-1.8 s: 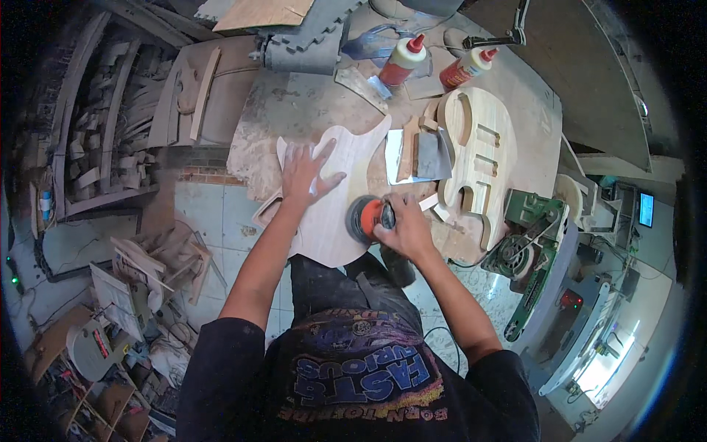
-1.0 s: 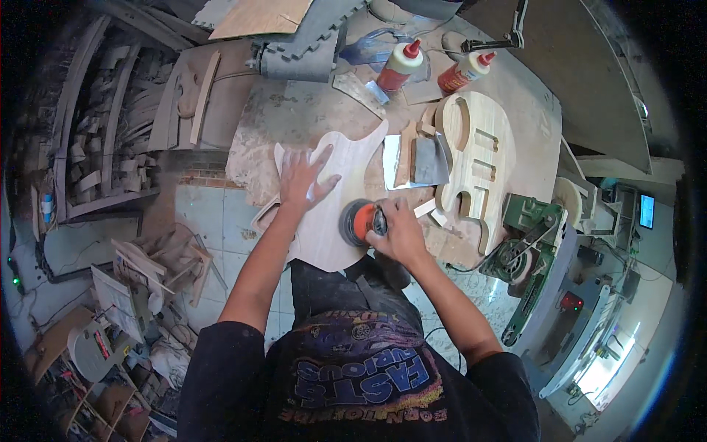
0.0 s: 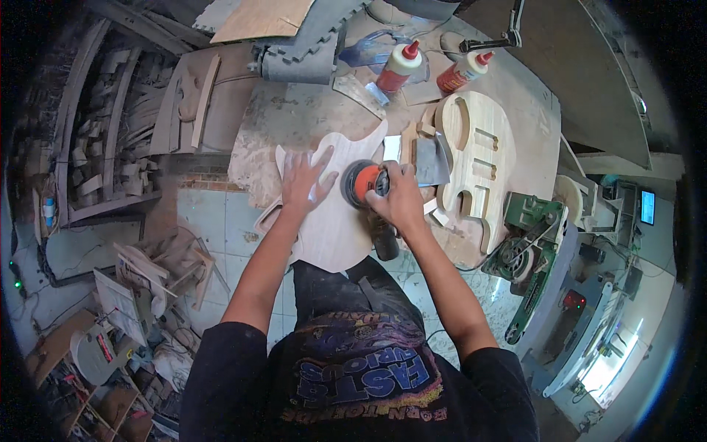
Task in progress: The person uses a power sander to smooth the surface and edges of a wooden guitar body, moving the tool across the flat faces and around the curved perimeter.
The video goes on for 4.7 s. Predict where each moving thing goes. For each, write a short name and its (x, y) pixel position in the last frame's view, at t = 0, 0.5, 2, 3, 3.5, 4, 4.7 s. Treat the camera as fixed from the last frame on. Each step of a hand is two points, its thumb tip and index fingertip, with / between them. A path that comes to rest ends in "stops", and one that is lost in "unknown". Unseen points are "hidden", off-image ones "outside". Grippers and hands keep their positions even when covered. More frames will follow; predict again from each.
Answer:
orange and black orbital sander: (367, 183) (363, 202) (376, 224) (373, 235) (398, 258) (430, 259) (420, 263)
left hand: (335, 176)/(330, 147) (334, 176)/(330, 147) (334, 175)/(331, 146) (335, 174)/(331, 146) (335, 177)/(332, 148) (355, 260)/(362, 233) (352, 274)/(364, 247)
right hand: (370, 200)/(381, 172) (371, 210)/(380, 181) (383, 242)/(387, 212) (379, 246)/(382, 218) (404, 267)/(409, 240) (436, 268)/(449, 242) (426, 275)/(442, 251)

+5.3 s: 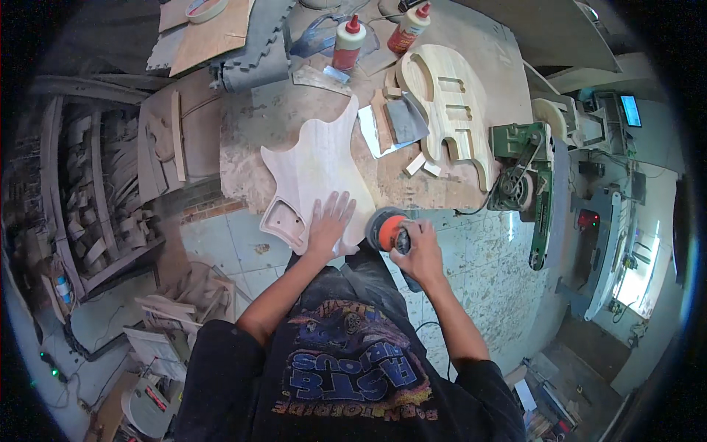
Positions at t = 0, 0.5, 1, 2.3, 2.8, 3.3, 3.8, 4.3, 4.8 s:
orange and black orbital sander: (391, 232) (345, 212) (322, 193) (325, 219) (309, 237) (352, 232) (362, 227) (383, 218) (360, 178)
left hand: (354, 246)/(350, 200) (288, 162)/(277, 147) (284, 163)/(280, 145) (281, 162)/(278, 143) (282, 162)/(279, 147) (281, 160)/(278, 146) (281, 159)/(277, 145) (297, 157)/(280, 147) (303, 157)/(289, 147)
right hand: (398, 251)/(404, 225) (347, 233)/(349, 203) (325, 207)/(323, 173) (329, 239)/(327, 209) (307, 268)/(300, 239) (353, 247)/(358, 223) (360, 241)/(369, 214) (388, 227)/(393, 200) (369, 189)/(370, 162)

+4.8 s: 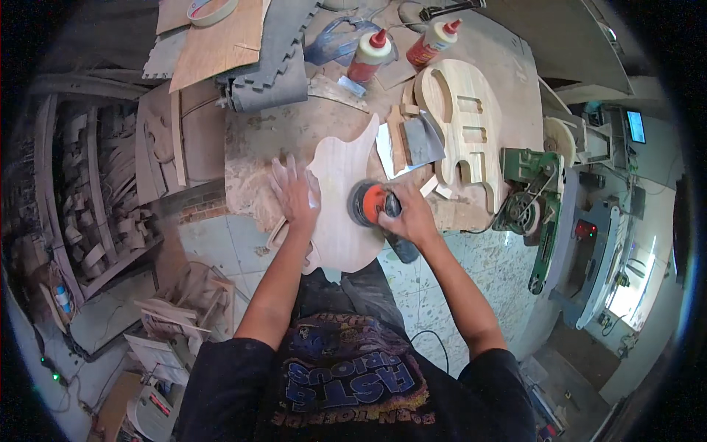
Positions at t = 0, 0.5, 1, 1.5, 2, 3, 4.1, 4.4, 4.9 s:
orange and black orbital sander: (374, 203) (381, 188) (385, 192) (384, 197) (387, 197) (392, 218) (437, 276) (426, 270) (363, 262)
pale smooth wooden guitar body: (335, 203) (335, 202) (337, 202) (337, 204) (338, 201) (337, 202) (328, 196) (304, 191) (301, 192)
left hand: (315, 173)/(299, 161) (323, 171)/(300, 163) (324, 171)/(302, 165) (325, 169)/(302, 163) (326, 168)/(304, 162) (327, 167)/(304, 154) (375, 254)/(380, 222) (334, 262)/(351, 234) (312, 204)/(298, 170)
right hand: (383, 216)/(386, 188) (388, 203)/(393, 174) (391, 210)/(395, 183) (389, 212)/(393, 185) (392, 215)/(395, 188) (400, 243)/(399, 216) (438, 288)/(453, 274) (426, 283)/(441, 267) (370, 276)/(378, 250)

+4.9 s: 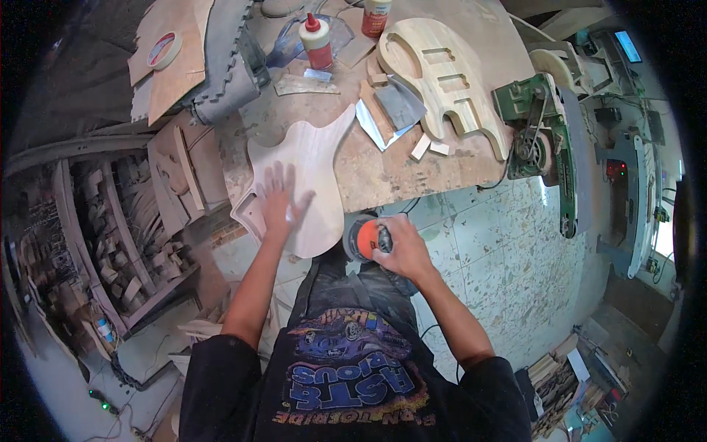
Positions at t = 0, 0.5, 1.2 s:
orange and black orbital sander: (368, 238) (342, 232) (337, 224)
left hand: (311, 195)/(289, 166) (292, 166)/(265, 146) (294, 168)/(267, 148)
right hand: (378, 251)/(380, 222) (353, 245)/(352, 216) (348, 239)/(349, 209)

